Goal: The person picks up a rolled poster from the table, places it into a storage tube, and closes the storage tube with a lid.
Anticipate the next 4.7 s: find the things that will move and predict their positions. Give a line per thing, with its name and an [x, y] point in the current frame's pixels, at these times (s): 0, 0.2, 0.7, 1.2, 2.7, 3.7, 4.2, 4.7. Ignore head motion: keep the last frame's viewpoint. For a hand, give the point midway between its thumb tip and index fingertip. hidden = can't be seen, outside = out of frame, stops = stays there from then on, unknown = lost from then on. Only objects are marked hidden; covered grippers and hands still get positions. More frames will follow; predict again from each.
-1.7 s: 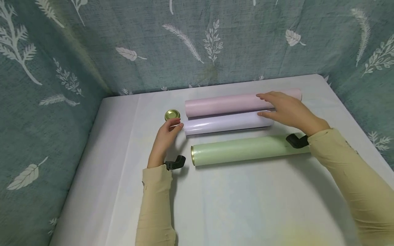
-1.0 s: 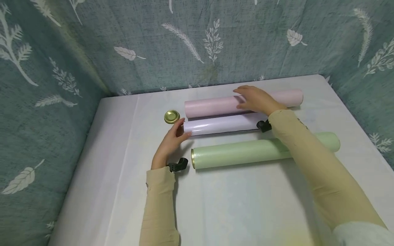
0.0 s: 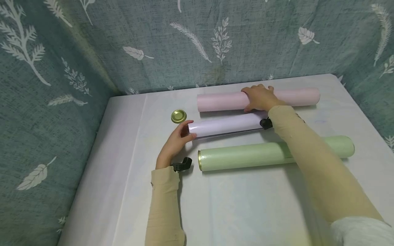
pink storage tube: [259, 100] [264, 97] [263, 94] [265, 96] [289, 119] [293, 122] stops
rolled white poster: [233, 124] [230, 122] [230, 124] [222, 122] [200, 125] [198, 126] [190, 125] [182, 124]
left hand: [190, 128] [186, 124] [185, 125] [174, 120] [155, 119] [158, 120] [149, 120] [140, 123]
right hand: [237, 102] [243, 98] [246, 95] [252, 96] [271, 121] [272, 124] stops

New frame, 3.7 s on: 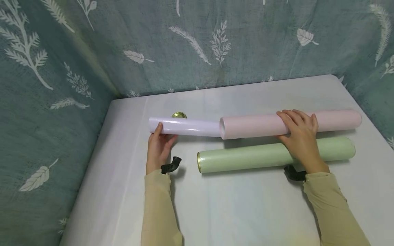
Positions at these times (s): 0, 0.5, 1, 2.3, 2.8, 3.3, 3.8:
rolled white poster: [196, 128] [189, 126] [181, 126] [170, 127] [175, 127] stops
left hand: [158, 122] [149, 122] [140, 125] [128, 129] [134, 127] [139, 126] [152, 124]

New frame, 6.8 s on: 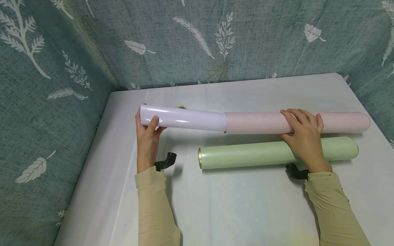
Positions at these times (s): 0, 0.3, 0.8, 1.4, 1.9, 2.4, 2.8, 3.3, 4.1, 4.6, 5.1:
rolled white poster: [187, 119] [188, 120] [191, 121] [191, 121] [194, 121] [195, 122] [196, 122] [198, 123] [200, 125] stops
left hand: [148, 112] [145, 111] [151, 113] [150, 113] [156, 115] [158, 116] [161, 118] [166, 122] [170, 124] [174, 124] [174, 120]

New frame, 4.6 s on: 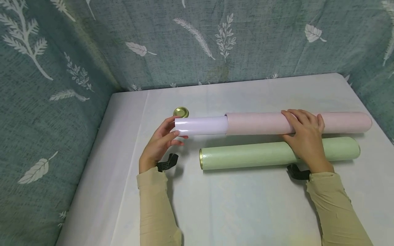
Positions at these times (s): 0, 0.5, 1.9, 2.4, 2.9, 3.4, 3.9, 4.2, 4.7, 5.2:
rolled white poster: [203, 126] [203, 124] [206, 124] [207, 124] [207, 124] [209, 125] [210, 125] [211, 126] stops
left hand: [175, 125] [175, 120] [181, 122] [183, 122] [184, 121] [187, 121] [189, 122] [191, 123] [194, 124] [196, 124]

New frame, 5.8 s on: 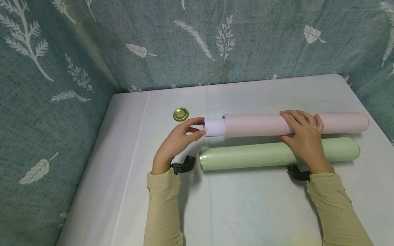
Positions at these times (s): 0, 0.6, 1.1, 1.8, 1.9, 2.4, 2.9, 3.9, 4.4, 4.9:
rolled white poster: [215, 127] [218, 129] [220, 130] [222, 129] [222, 131] hidden hidden hidden hidden hidden
left hand: [199, 125] [206, 128] [211, 130] [216, 130] [216, 131] [220, 130] [216, 131] [178, 120] [173, 117] [178, 119]

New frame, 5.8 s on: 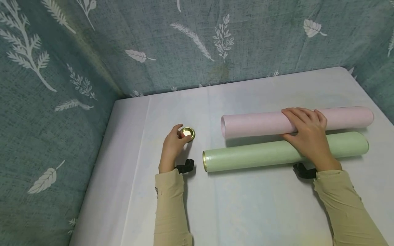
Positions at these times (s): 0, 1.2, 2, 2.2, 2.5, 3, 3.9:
left hand: [182, 130] [185, 137] [181, 132] [179, 129] [180, 126] [183, 129] [183, 136]

